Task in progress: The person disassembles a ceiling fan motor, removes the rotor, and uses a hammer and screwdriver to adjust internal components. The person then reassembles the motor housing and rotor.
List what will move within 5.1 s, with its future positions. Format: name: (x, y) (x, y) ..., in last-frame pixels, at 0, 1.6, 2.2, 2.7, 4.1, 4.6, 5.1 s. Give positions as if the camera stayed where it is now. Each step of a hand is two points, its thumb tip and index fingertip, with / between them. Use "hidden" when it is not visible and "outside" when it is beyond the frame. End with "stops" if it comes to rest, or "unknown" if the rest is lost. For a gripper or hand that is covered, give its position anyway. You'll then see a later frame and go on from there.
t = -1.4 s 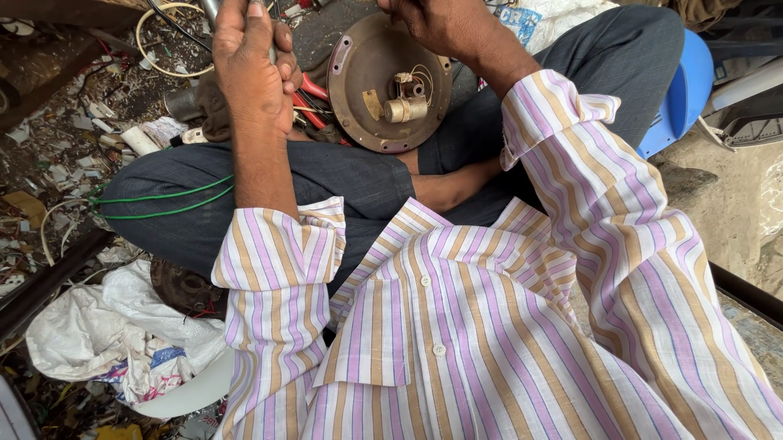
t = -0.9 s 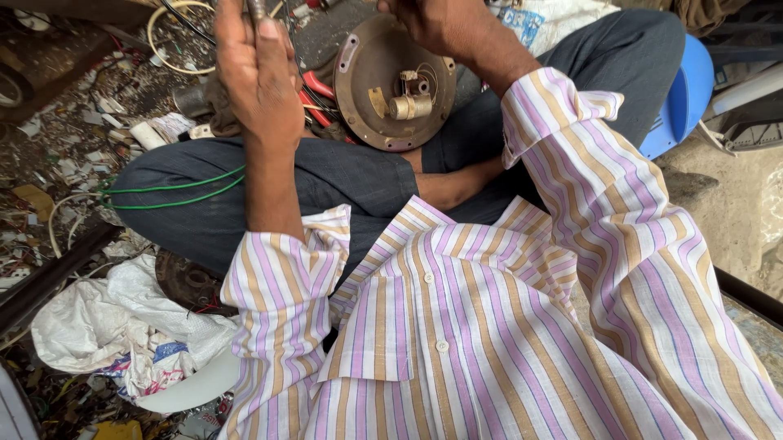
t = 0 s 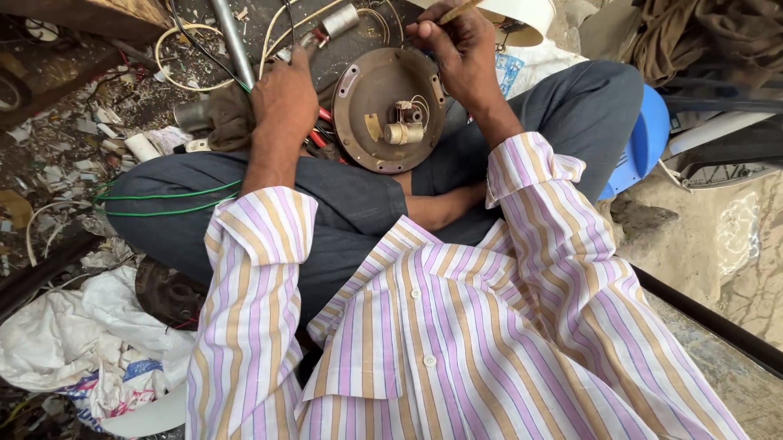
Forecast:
screwdriver with yellowish handle: (458, 11) hidden hidden (422, 23) hidden hidden hidden
small metal-handled hammer: (311, 44) (311, 78) stops
left hand: (298, 73)/(292, 52) (411, 96)/(387, 45) (408, 61)/(408, 34) (393, 61)/(385, 55) unknown

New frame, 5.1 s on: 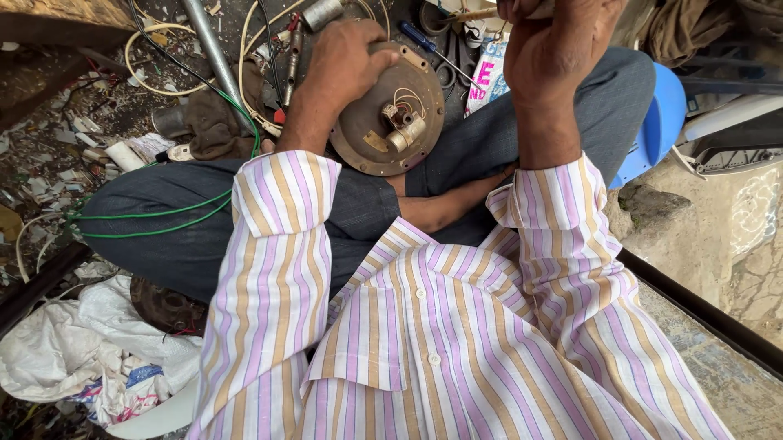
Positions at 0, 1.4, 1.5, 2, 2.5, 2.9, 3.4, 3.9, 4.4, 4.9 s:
round brown fan motor housing: (385, 110) (368, 125) stops
screwdriver with yellowish handle: hidden (392, 5) (387, 3) outside outside outside outside outside outside outside
small metal-handled hammer: (292, 65) (289, 42) (282, 39) (266, 38) (237, 28) (202, 15) (214, 3) outside outside (302, 47)
left hand: (397, 53)/(380, 35) (290, 80)/(271, 62) (283, 77)/(264, 58) (270, 54)/(253, 41) (211, 8)/(207, 12) (186, 19)/(185, 22) (227, 29)/(221, 33) (211, 26)/(201, 20) (176, 28)/(165, 32) (308, 53)/(301, 39)

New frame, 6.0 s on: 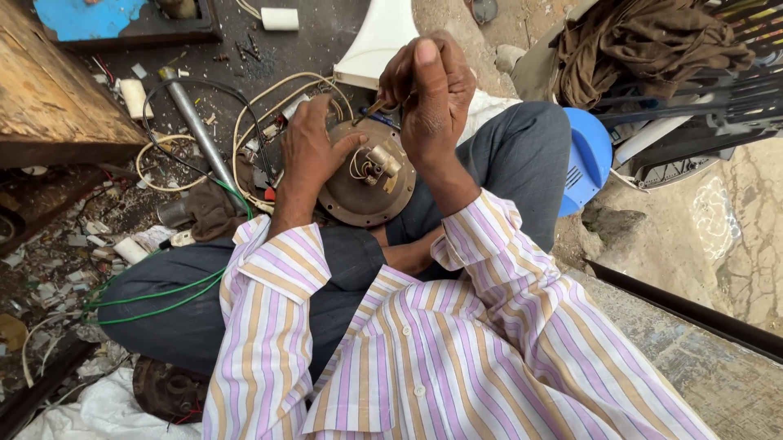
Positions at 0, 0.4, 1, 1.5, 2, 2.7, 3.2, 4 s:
left hand: (367, 132)/(340, 105) (371, 135)/(340, 114) (364, 110)/(362, 102) (358, 119)/(363, 105) (360, 121)/(351, 111) (358, 110)/(357, 107) (355, 120)/(348, 111) (252, 58)/(238, 50)
right hand: (434, 54)/(411, 76) (404, 77)/(399, 104) outside/(386, 48) (399, 32)/(401, 90) (429, 57)/(408, 86) (433, 42)/(414, 83) (431, 44)/(413, 83) (442, 41)/(429, 82)

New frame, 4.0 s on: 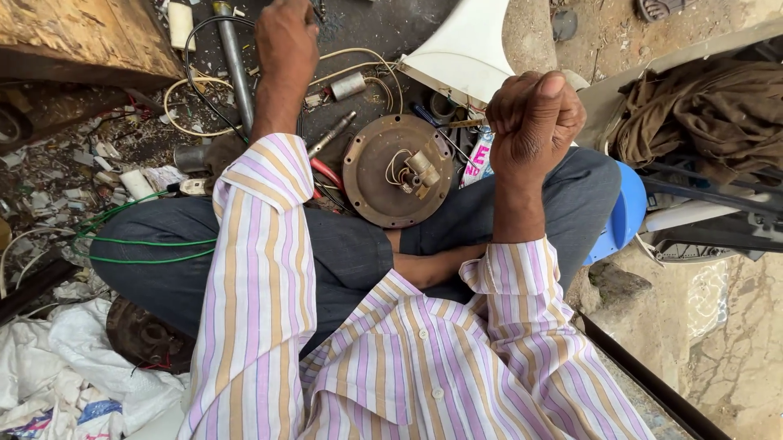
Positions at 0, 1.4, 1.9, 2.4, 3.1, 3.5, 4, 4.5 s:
screwdriver with yellowish handle: hidden (455, 104) (420, 100) (406, 96) (387, 91) (377, 85) (428, 87) (449, 109)
small metal-handled hammer: (332, 134) (338, 122) (299, 103) (301, 103) (262, 110) (287, 115) (308, 119) (307, 110)
left hand: (318, 25)/(307, 14) (323, 133)/(318, 131) (304, 109)/(297, 105) (310, 109)/(300, 95) (275, 121)/(267, 95) (221, 157)/(218, 118) (297, 141)/(285, 131) (304, 134)/(290, 133)
right hand: (559, 85)/(521, 118) (417, 117)/(422, 116) (412, 107)/(416, 106) (410, 107)/(410, 104) (400, 118)/(405, 111) (400, 125)/(406, 122) (417, 101)/(418, 98) (425, 117)/(428, 121)

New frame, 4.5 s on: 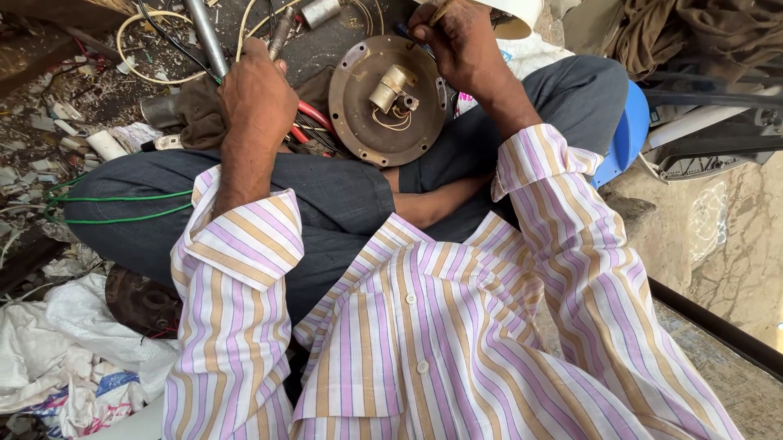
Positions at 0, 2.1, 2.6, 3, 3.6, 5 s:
round brown fan motor housing: (387, 100) (404, 87) (402, 106) (423, 113) (417, 106) (407, 95)
screwdriver with yellowish handle: (440, 12) hidden outside outside outside hidden
small metal-handled hammer: (280, 33) (309, 60) stops
left hand: (281, 64)/(265, 65) (389, 44)/(372, 32) (385, 49)/(375, 33) (447, 42)/(445, 35) (438, 39)/(436, 31) (420, 48)/(423, 28)
right hand: (414, 26)/(418, 30) outside/(570, 5) outside outside outside (541, 86)/(510, 88)

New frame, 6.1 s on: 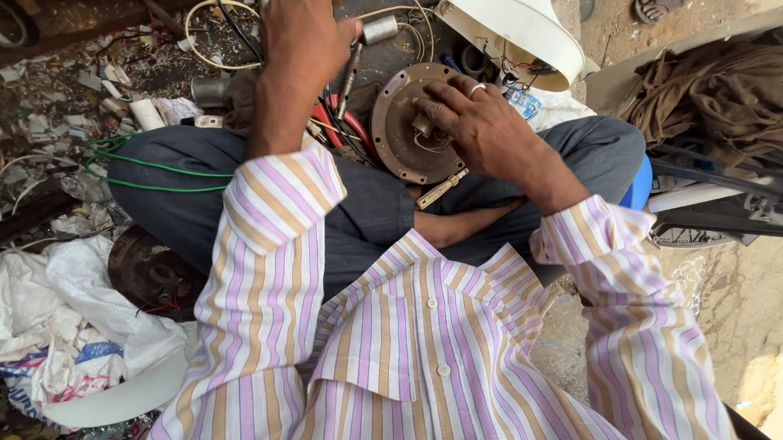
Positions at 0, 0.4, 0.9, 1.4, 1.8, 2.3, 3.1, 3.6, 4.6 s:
round brown fan motor housing: (423, 123) (400, 130) (404, 136) (414, 132) (438, 137) (422, 138) (433, 133) (427, 138) (427, 162)
screwdriver with yellowish handle: (440, 189) (440, 189) (440, 189) (440, 189) (440, 189) (440, 189) (478, 158) (545, 101) (518, 57)
right hand: (451, 140)/(423, 99) (408, 149)/(426, 88) (424, 132)/(435, 100) (441, 98)/(434, 104) (446, 97)/(441, 101) (476, 137)/(472, 128) (573, 71)/(515, 100) (518, 104)/(497, 133) (450, 79)/(455, 114)

